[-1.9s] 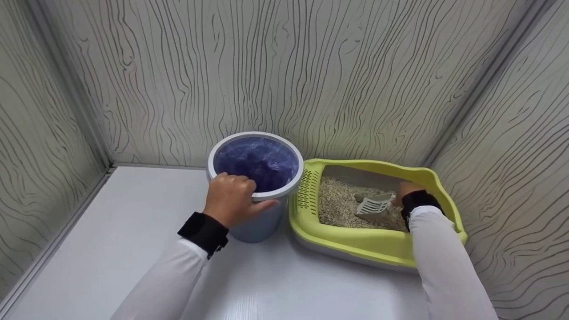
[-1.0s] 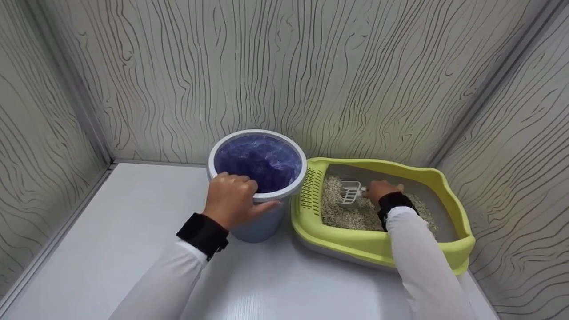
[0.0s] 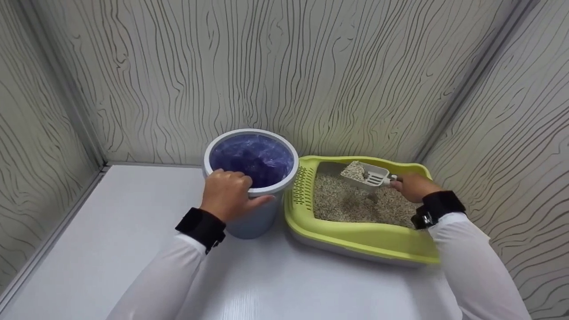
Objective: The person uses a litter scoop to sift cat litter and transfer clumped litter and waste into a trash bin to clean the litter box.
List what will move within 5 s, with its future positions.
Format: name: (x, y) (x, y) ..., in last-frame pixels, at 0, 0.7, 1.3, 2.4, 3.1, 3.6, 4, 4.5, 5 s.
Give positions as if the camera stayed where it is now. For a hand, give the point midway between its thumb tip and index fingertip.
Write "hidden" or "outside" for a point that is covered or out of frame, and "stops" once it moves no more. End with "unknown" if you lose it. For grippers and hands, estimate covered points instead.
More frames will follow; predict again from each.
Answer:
white slotted litter scoop: (369, 175) (366, 168) (368, 168) (361, 174) (355, 178) (356, 166) (315, 133) (267, 141) (271, 140)
right hand: (399, 196) (394, 195) (393, 192) (390, 200) (388, 202) (385, 191) (350, 164) (309, 157) (309, 160)

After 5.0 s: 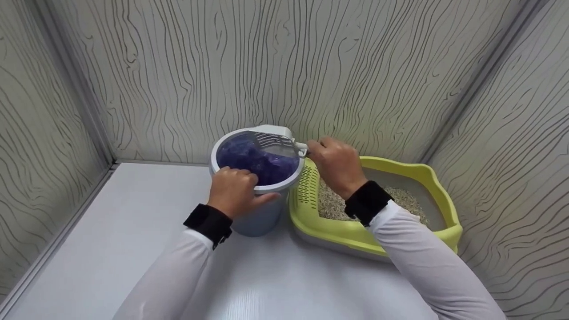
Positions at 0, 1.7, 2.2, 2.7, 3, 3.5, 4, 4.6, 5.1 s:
white slotted litter scoop: (276, 139) (401, 200) (393, 199) (357, 190) (338, 186) (356, 179) (370, 176) (364, 164) (365, 167)
right hand: (315, 159) (430, 207) (423, 202) unknown

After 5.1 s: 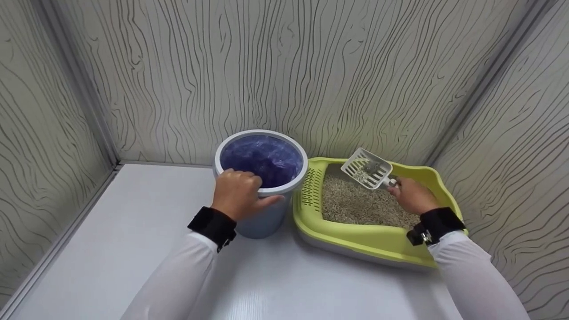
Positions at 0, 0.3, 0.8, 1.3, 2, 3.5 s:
white slotted litter scoop: (369, 170) (362, 178) (355, 184) (364, 171) (360, 179) (279, 133)
right hand: (395, 195) (391, 204) (386, 209) (388, 201) (386, 205) (319, 154)

